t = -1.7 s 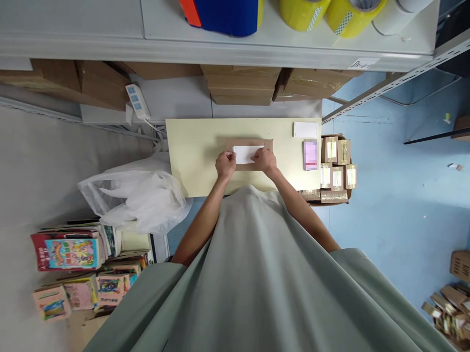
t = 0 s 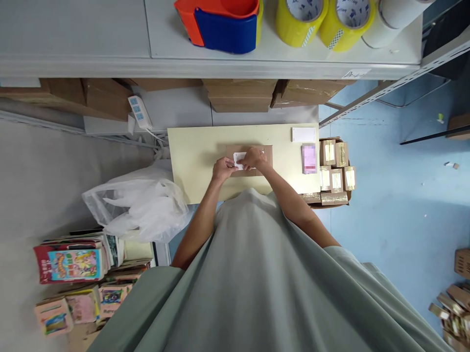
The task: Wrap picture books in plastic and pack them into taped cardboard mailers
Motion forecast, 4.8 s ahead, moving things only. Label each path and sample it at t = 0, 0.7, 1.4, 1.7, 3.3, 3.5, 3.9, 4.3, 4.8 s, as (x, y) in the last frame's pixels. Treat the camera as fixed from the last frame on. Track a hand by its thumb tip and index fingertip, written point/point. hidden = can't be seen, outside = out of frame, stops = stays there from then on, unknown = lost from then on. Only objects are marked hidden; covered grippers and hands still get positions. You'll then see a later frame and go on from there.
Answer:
small brown cardboard mailer: (248, 160) (251, 159) (259, 168) (271, 188) (318, 200) stops
white shipping label: (248, 159) (251, 159) (260, 165) hidden (313, 200) stops
left hand: (238, 169)/(234, 164) (238, 168)/(234, 164) (238, 185)/(229, 172) (252, 188)/(249, 178) (331, 221)/(325, 215) (331, 216)/(323, 213) (322, 215)/(314, 211) (285, 230)/(284, 222) (167, 300)/(180, 274)
right hand: (235, 163)/(243, 167) (265, 162)/(267, 171) (267, 189)/(274, 183) (285, 199)/(289, 192) (355, 214)/(352, 212) (353, 211)/(347, 210) (342, 204)/(334, 201) (303, 216)/(296, 205) (194, 271)/(201, 251)

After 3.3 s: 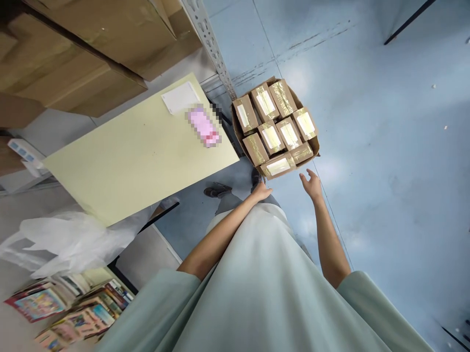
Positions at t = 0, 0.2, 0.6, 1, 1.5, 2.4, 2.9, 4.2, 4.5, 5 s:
turquoise picture book: (40, 304) (40, 304) (40, 304) (40, 304) (40, 304) (40, 304) (48, 305) outside outside outside
left hand: (274, 190)/(269, 185) (266, 186)/(260, 185) (223, 196)/(224, 193) (125, 246)/(150, 228) outside/(48, 319) outside outside outside outside outside/(3, 200)
right hand: (299, 172)/(303, 169) (292, 170)/(294, 170) (246, 174)/(252, 170) (151, 219)/(169, 200) (34, 321)/(61, 291) (31, 316)/(46, 305) (50, 297)/(55, 295) outside/(20, 283) outside/(31, 230) outside/(17, 180)

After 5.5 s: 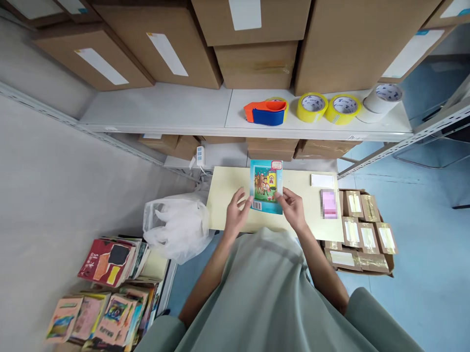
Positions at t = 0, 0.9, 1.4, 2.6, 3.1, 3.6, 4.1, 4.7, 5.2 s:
turquoise picture book: (266, 186) (261, 189) (265, 199) (260, 194) (262, 198) (261, 202) (259, 197) (254, 197) (242, 195)
left hand: (254, 198)/(251, 189) (262, 205)/(263, 201) (251, 201)/(245, 191) (246, 200)/(239, 195) (239, 201)/(242, 200) (242, 205)/(237, 204) (241, 197)/(237, 204) (238, 204)/(232, 198) (218, 201)/(210, 190)
right hand: (275, 192)/(269, 191) (271, 202)/(268, 193) (279, 203)/(272, 199) (280, 194)/(281, 189) (282, 198)/(280, 195) (279, 203)/(281, 202) (280, 195)/(282, 207) (274, 202)/(273, 201) (250, 199)/(252, 198)

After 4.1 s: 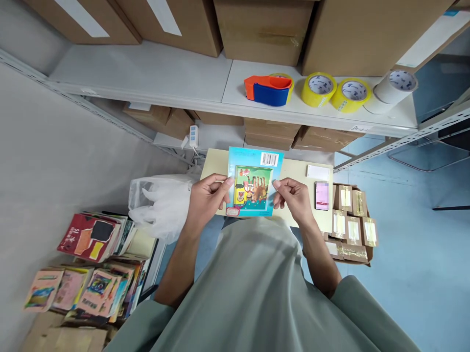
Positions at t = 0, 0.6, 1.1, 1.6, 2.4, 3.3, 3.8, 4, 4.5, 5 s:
turquoise picture book: (253, 183) (248, 183) (237, 180) (230, 173) (224, 176) stops
translucent plastic wrapping sheet: hidden hidden hidden hidden (175, 203) (165, 155) (242, 169) (256, 179) (264, 193) (271, 193)
left hand: (235, 178)/(229, 186) (231, 186)/(225, 180) (209, 181)/(201, 170) (189, 176)/(191, 167) (172, 201)/(177, 199) (161, 186)/(172, 186) (235, 181)/(241, 180) (254, 186)/(258, 184) (259, 203)/(253, 184) (265, 205)/(262, 182)
right hand: (276, 180)/(276, 193) (269, 187)/(268, 186) (244, 182)/(246, 182) (220, 172)/(229, 171) (174, 191)/(187, 189) (154, 174)/(183, 164) (265, 187)/(269, 191) (282, 195)/(283, 200) (294, 206)/(295, 215) (269, 195)/(275, 185)

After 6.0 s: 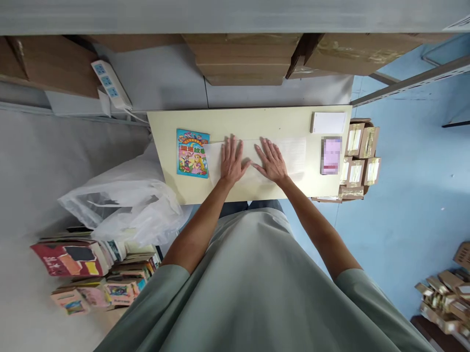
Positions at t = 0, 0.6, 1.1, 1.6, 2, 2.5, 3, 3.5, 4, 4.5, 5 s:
turquoise picture book: (192, 154) (192, 154) (192, 154) (192, 153) (187, 148) (283, 164) (274, 163) (272, 161) (272, 160) stops
translucent plastic wrapping sheet: (256, 162) (257, 165) (258, 165) (259, 165) (265, 168) (265, 168) (265, 168) (263, 170) (267, 175) (254, 170) (250, 169)
left hand: (250, 161)/(242, 142) (246, 163)/(230, 143) (241, 165)/(222, 147) (193, 156)/(179, 154) (184, 156)/(177, 158) (277, 167)/(269, 165) (267, 164)/(261, 163) (264, 162)/(259, 162) (263, 162)/(260, 161) (268, 168)/(260, 160) (283, 169)/(275, 163)
right hand: (253, 166)/(256, 146) (277, 166)/(285, 149) (279, 168)/(288, 151) (274, 172)/(283, 152) (263, 175)/(265, 157) (291, 171)/(292, 174) (285, 169)/(287, 172) (305, 173)/(306, 171) (294, 174)/(294, 176) (275, 173)/(270, 172) (281, 151)/(275, 148)

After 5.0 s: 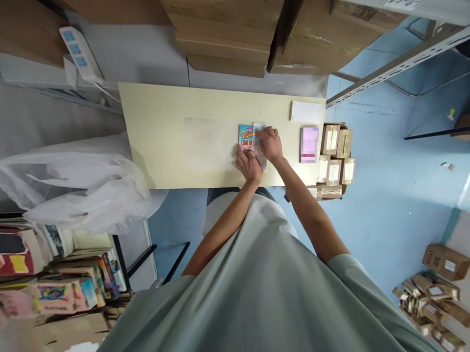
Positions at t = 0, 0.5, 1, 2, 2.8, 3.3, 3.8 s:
turquoise picture book: (251, 145) (253, 142) (248, 144) (222, 145) (256, 146) (232, 145) (227, 147)
translucent plastic wrapping sheet: (224, 145) (222, 144) (205, 147) (202, 148) (245, 143) (227, 141) (221, 143)
left hand: (263, 156)/(255, 150) (265, 159)/(256, 150) (249, 163)/(247, 154) (215, 160)/(214, 156) (244, 154)/(242, 141) (215, 153)/(216, 139) (214, 165)/(209, 152)
right hand: (261, 139)/(255, 136) (266, 143)/(255, 135) (254, 136)/(252, 127) (224, 131)/(224, 117) (268, 147)/(271, 148) (225, 152)/(225, 149) (222, 150)/(219, 149)

